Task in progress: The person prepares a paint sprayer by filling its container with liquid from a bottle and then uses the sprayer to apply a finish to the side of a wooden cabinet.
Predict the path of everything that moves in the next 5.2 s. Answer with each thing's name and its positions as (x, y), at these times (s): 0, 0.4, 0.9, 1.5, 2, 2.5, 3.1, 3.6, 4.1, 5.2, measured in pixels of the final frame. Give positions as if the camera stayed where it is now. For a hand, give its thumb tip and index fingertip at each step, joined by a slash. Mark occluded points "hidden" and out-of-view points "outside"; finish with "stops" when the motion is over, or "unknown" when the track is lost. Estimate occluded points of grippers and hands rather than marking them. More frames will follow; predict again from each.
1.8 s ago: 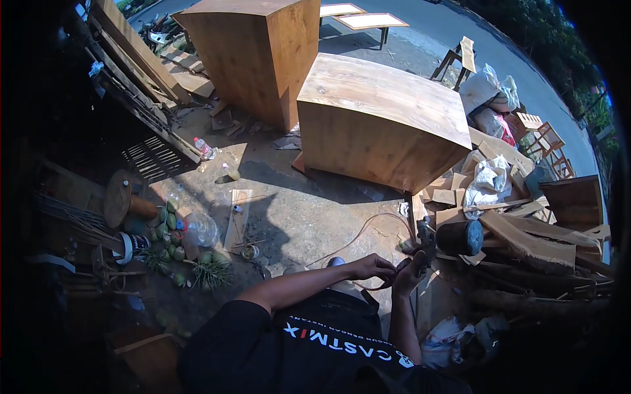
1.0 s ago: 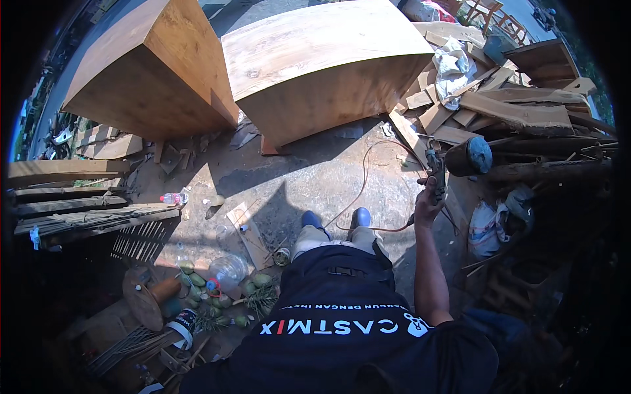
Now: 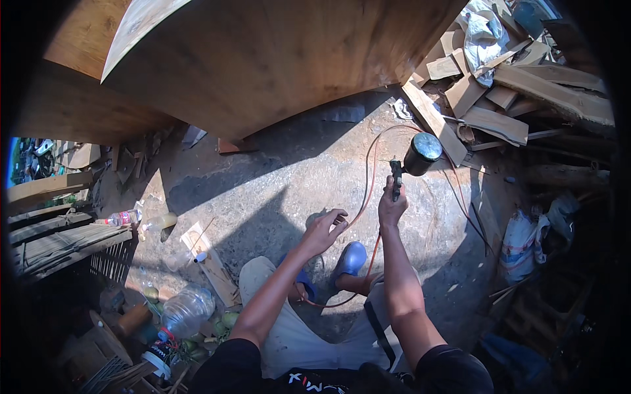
paint spray gun with dark cup and red air hose: (413, 164) (349, 121) (363, 65) (374, 17) (356, 86) (347, 110) (343, 81) (360, 5) (346, 35) (330, 112)
left hand: (348, 226)/(346, 216) (340, 225)/(339, 205) (327, 206)/(320, 194) (322, 195)/(314, 186) (322, 200)/(314, 190) (320, 212)/(311, 202) (325, 197)/(313, 191) (325, 193)/(315, 186) (323, 194)/(312, 188) (319, 202)/(308, 196)
right hand: (389, 177)/(388, 183) (336, 137)/(342, 144) (341, 96)/(348, 100) (347, 36)/(354, 42) (340, 109)/(345, 111) (333, 124)/(340, 131) (328, 109)/(336, 110) (328, 40)/(342, 38) (319, 68)/(329, 74) (319, 130)/(327, 136)

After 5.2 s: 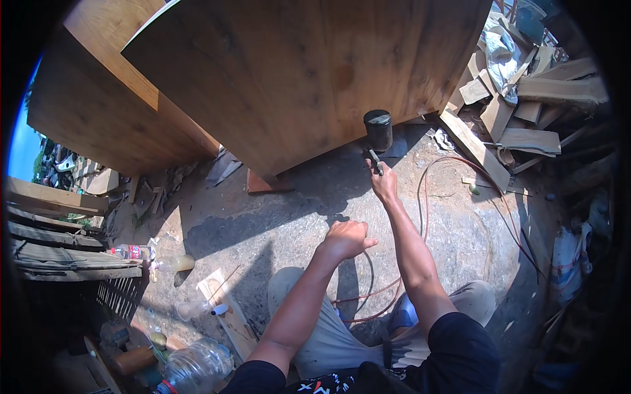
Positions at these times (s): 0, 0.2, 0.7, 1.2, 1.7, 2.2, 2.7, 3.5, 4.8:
paint spray gun with dark cup and red air hose: (378, 139) (378, 119) (403, 7) (387, 13) (378, 109) (369, 145) (368, 108) outside (354, 150)
left hand: (376, 242)/(360, 237) (377, 238)/(360, 233) (378, 233)/(363, 227) (376, 233)/(360, 228) (372, 236)/(355, 230) (371, 247)/(354, 243) (370, 236)/(354, 232) (371, 232)/(355, 226) (361, 242)/(346, 240)
right hand: (368, 160)/(375, 168) (370, 148)/(379, 154) (383, 41)/(391, 48) (367, 31)/(376, 39) (367, 139)/(373, 139) (359, 167)/(368, 174) (361, 142)/(370, 145) outside (348, 175)/(357, 179)

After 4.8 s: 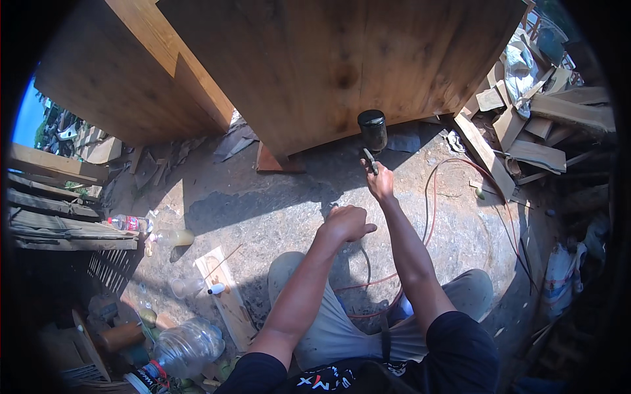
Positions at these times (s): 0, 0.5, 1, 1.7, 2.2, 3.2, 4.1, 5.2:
paint spray gun with dark cup and red air hose: (372, 139) (384, 78) outside (369, 81) (362, 137) (370, 30) (350, 70) (341, 108)
left hand: (373, 229)/(357, 227) (368, 218)/(360, 217) (367, 216)/(361, 214) (358, 216)/(351, 214) (357, 225)/(348, 223) (360, 215)/(354, 212) (351, 214)/(346, 210) (352, 221)/(344, 218)
right hand: (364, 162)/(372, 168) (372, 117)/(381, 125) outside/(400, 1) (355, 115)/(367, 124) (352, 161)/(360, 168) (354, 83)/(365, 84) (337, 109)/(348, 111) (335, 146)/(346, 150)

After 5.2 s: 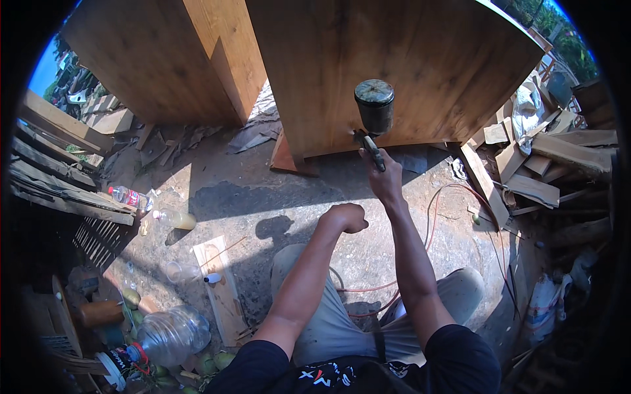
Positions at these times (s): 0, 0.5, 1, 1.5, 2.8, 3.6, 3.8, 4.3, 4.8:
paint spray gun with dark cup and red air hose: (373, 120) (418, 19) (391, 48) (361, 132) (388, 27) (355, 100) (350, 130) (339, 164) (319, 162)
left hand: (363, 225)/(355, 223) (364, 222)/(360, 222) (361, 220)/(355, 218) (353, 225)/(345, 224) (356, 218)/(351, 218) (337, 216)/(332, 214) (346, 226)/(340, 226) (352, 238)/(345, 239) (353, 242)/(345, 246)
right hand: (363, 152)/(371, 159) (398, 42)/(403, 46) (370, 83)/(380, 87) (349, 159)/(357, 164) (364, 68)/(376, 70) (342, 135)/(350, 136) (339, 159)/(347, 162) (334, 189)/(338, 187) (314, 187)/(322, 190)

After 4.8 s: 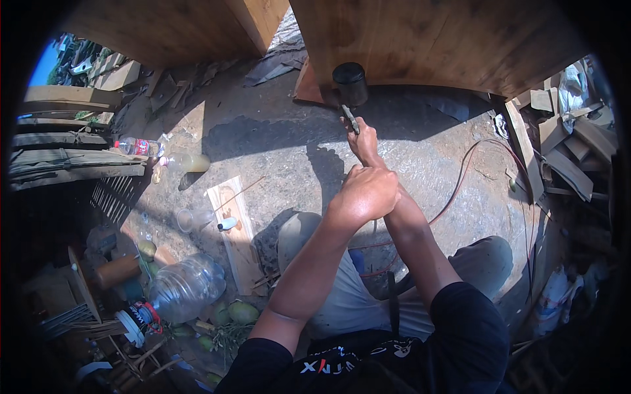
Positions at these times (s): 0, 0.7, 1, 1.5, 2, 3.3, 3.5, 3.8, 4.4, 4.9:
paint spray gun with dark cup and red air hose: (350, 94) (360, 93) (361, 90) (358, 92) outside (363, 47) (358, 71) (343, 86) outside hidden
left hand: (389, 193)/(379, 196) (400, 198)/(388, 200) (410, 210)/(400, 209) (418, 204)/(406, 202) (411, 215)/(414, 204) (368, 175)/(363, 169) (367, 178)/(363, 174) (366, 181)/(364, 182) (392, 208)/(395, 202) (382, 173)/(381, 169)
right hand: (344, 121)/(352, 125) (347, 116)/(354, 125) (350, 110)/(355, 122) (355, 122)/(362, 125) (387, 43)/(390, 39) (355, 85)/(366, 89) (354, 107)/(363, 108) (344, 119)/(354, 121) (344, 36)/(357, 32) unknown

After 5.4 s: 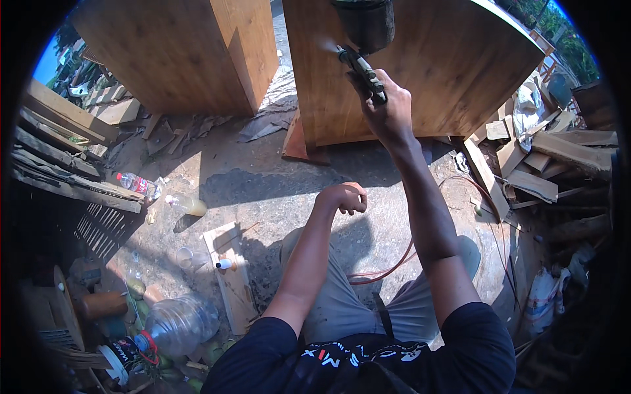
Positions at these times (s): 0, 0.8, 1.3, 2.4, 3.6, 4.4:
paint spray gun with dark cup and red air hose: (362, 43) (362, 131) (426, 26) (381, 143) (471, 158) (477, 152)
left hand: (363, 211)/(361, 209) (363, 216)/(361, 213) (371, 211)/(369, 209) (376, 219)/(374, 215) (401, 233)/(397, 228) (403, 239)/(400, 232)
right hand: (355, 81)/(367, 83) (359, 158)/(367, 161) (407, 44)/(417, 57) (372, 166)/(379, 172) (458, 160)/(450, 168) (461, 160)/(461, 166)

